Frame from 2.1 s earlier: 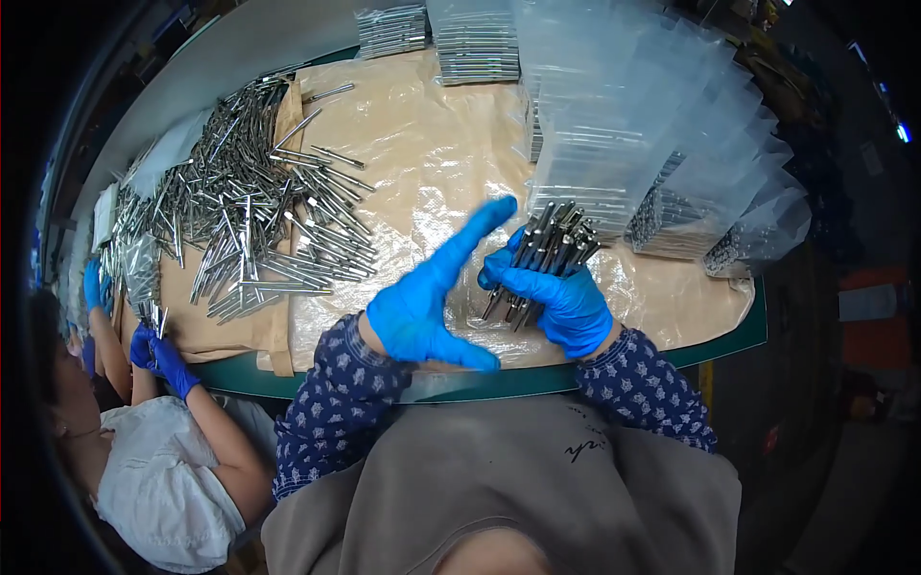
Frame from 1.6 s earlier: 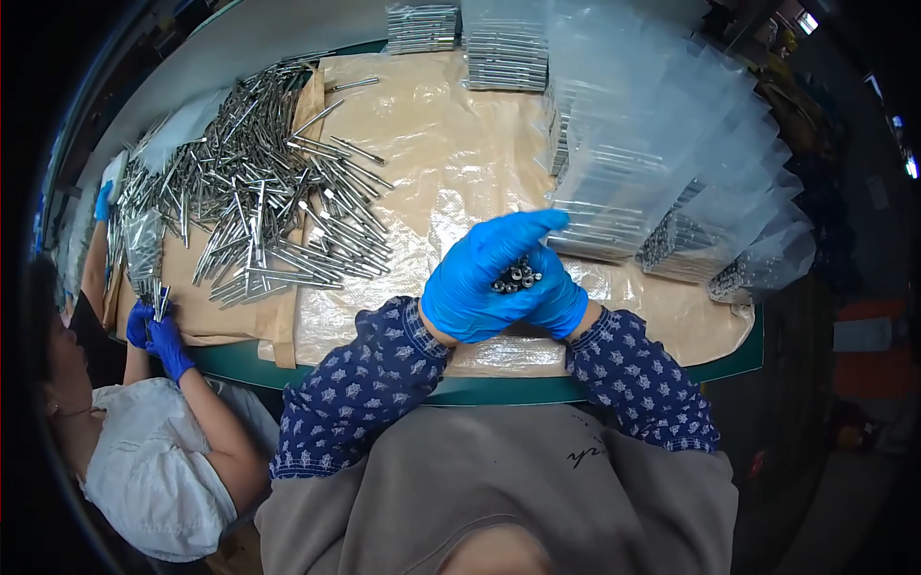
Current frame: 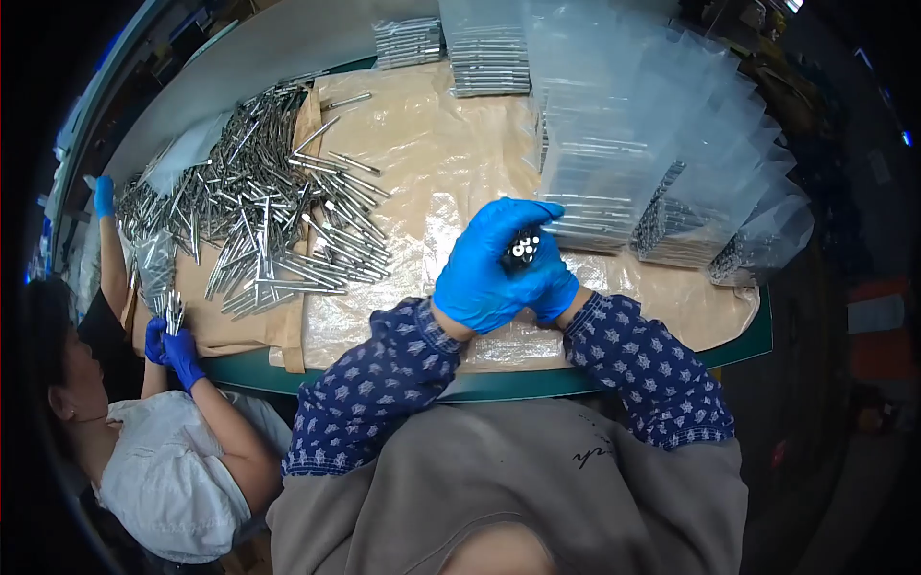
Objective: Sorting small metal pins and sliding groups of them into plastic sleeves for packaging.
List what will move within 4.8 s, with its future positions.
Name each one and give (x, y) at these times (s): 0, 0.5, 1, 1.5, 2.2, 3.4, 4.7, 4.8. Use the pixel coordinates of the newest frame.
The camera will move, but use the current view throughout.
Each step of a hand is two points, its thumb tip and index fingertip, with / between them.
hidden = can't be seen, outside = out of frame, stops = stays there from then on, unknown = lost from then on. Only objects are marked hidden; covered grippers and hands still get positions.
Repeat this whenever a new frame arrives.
bundle of metal pins: (522, 252) (514, 265) (521, 249) (724, 160) (591, 156) hidden hidden hidden
clear plastic sleeve of pins: (600, 193) (600, 193) (600, 193) (588, 186) (595, 189) (582, 181) stops
left hand: (551, 261)/(549, 212) (540, 267)/(543, 253) (546, 264)/(552, 218) (547, 172)/(585, 149) (547, 157)/(553, 153) (465, 299)/(463, 292) (434, 258)/(444, 226) (434, 264)/(449, 222)
right hand: (488, 266)/(488, 229) (486, 285)/(482, 247) (486, 279)/(476, 253) (644, 189)/(644, 174) (603, 191)/(595, 175) (404, 148)/(404, 141) (420, 236)/(408, 229) (445, 280)/(431, 267)

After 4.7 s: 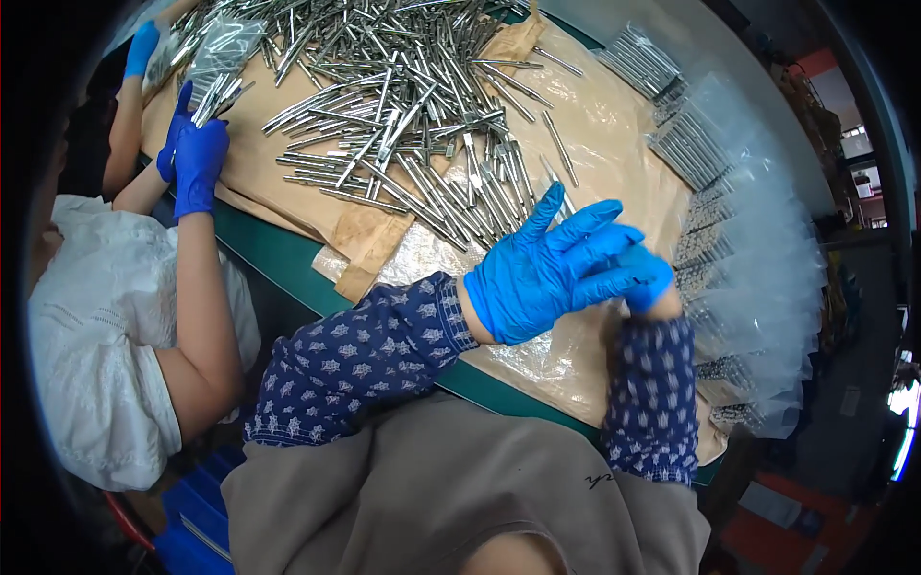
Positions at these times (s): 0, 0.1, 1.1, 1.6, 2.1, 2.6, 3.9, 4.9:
bundle of metal pins: hidden hidden (410, 205) (414, 212) (416, 215) (465, 222) (413, 212) (409, 247)
left hand: (586, 288)/(624, 274) (582, 293)/(630, 275) (387, 144)/(408, 131) (392, 146)/(413, 133) (396, 147)/(413, 136) (464, 164)/(492, 159) (405, 163)/(421, 145) (419, 209)/(444, 197)
right hand: (575, 254)/(562, 235) (570, 308)/(561, 285) (494, 212)/(530, 151) (502, 201)/(528, 177) (533, 221)/(550, 208) (537, 200)/(534, 200) (541, 164)/(537, 140) (442, 248)/(442, 216)

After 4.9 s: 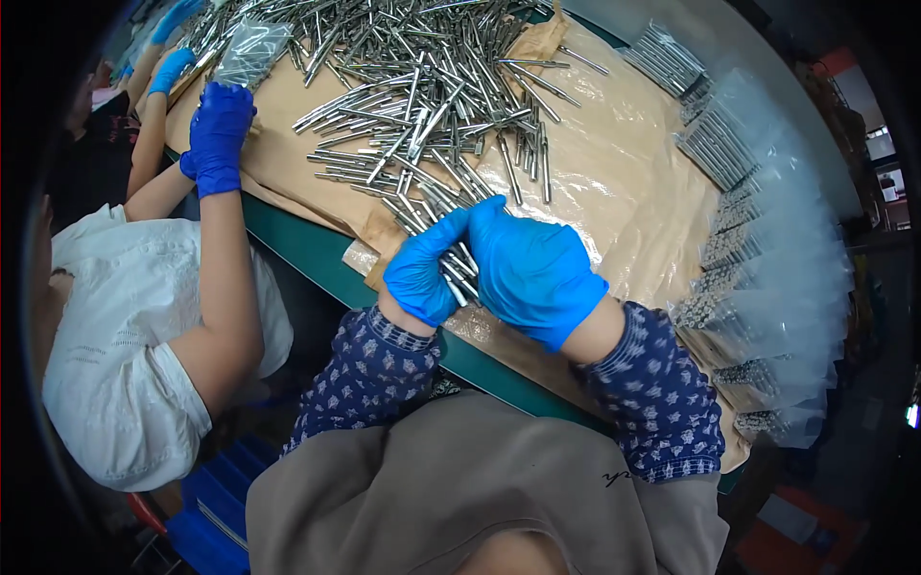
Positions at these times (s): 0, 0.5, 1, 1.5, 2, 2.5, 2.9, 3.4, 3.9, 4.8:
bundle of metal pins: (443, 252) (406, 257) (413, 265) (470, 258) (518, 248) (528, 240) (528, 242) (601, 265) (611, 278) (589, 251)
left hand: (453, 212)/(478, 199) (384, 215)/(397, 200) (396, 221)/(407, 209) (490, 234)/(500, 214) (507, 215)/(498, 191) (540, 229)/(546, 208) (544, 216)/(551, 197) (608, 286)/(627, 250) (596, 304)/(622, 262) (616, 262)/(628, 261)
right hand: (478, 253)/(477, 220) (470, 226)/(486, 211) (442, 210)/(451, 207) (517, 258)/(519, 221) (555, 274)/(563, 226) (571, 244)/(570, 206) (585, 236)/(586, 187) (564, 281)/(583, 210) (576, 283)/(579, 254) (568, 277)/(567, 232)

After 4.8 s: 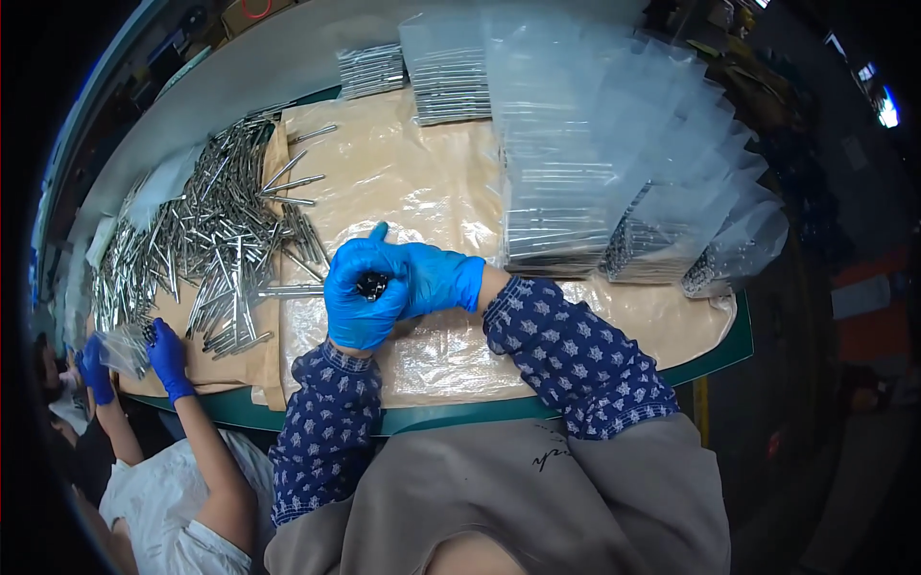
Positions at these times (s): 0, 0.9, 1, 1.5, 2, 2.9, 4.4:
bundle of metal pins: (373, 286) (409, 287) (417, 286) (414, 274) (416, 269) (419, 286) (397, 268)
left hand: (400, 275)/(393, 272) (433, 286)/(451, 264) (440, 286)/(456, 260) (431, 259)/(435, 240) (435, 264)/(434, 212) (441, 290)/(433, 258) (424, 260)/(392, 218)
right hand: (378, 315)/(359, 282) (393, 310)/(376, 278) (399, 309)/(378, 275) (396, 278)/(386, 249) (393, 291)/(379, 257) (404, 319)/(385, 293) (384, 299)/(375, 258)

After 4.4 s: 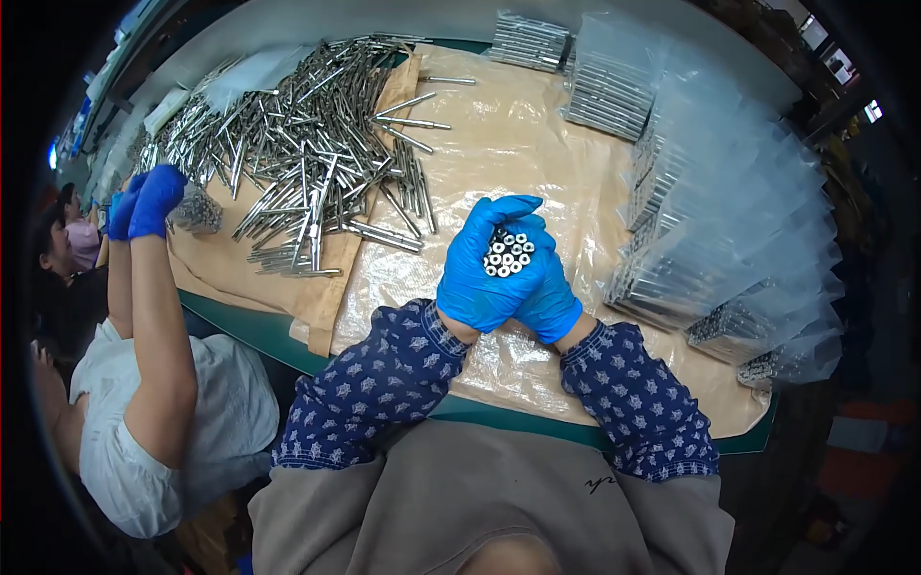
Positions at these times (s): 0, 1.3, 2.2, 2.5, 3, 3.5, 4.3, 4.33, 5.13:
bundle of metal pins: (508, 254) (529, 292) (528, 295) (534, 299) (545, 308) (568, 317) (638, 398) (643, 405) (654, 463)
left hand: (543, 259)/(526, 204) (558, 317)/(565, 270) (562, 315)/(565, 266) (560, 317)/(553, 265) (563, 323)/(549, 269) (585, 342)/(561, 288) (562, 392)/(584, 318) (561, 388)/(584, 318) unknown
right hand: (477, 279)/(484, 234) (503, 333)/(497, 279) (510, 333)/(500, 288) (506, 339)/(494, 294) (531, 355)/(517, 309) (547, 368)/(518, 336) (600, 435)/(602, 430) (605, 441)/(606, 436) (627, 474)/(639, 457)

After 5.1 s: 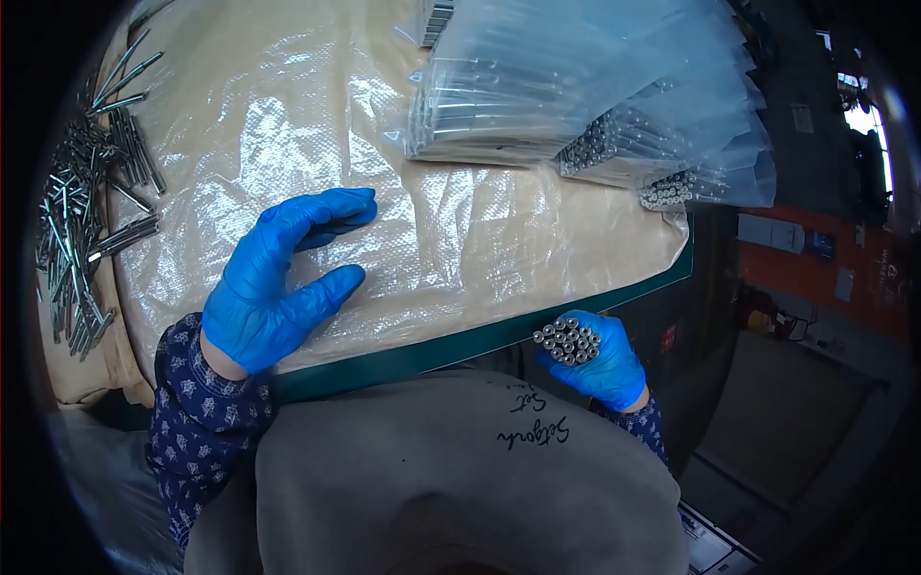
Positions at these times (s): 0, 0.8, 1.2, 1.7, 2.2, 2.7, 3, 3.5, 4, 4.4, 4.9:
bundle of metal pins: (567, 341) (551, 325) (531, 300) (427, 351) (278, 205) (274, 191) (270, 200) (263, 176) (228, 170) (223, 185) (214, 179)
right hand: (538, 364)/(545, 338) (524, 348)/(530, 327) (500, 344)/(494, 314) (375, 365)/(381, 377) (239, 286)/(186, 222) (239, 272)/(197, 199) (244, 269)/(199, 212) (241, 200)/(209, 182) (278, 113)/(260, 97) (290, 117)/(256, 99) (321, 65)/(237, 93)

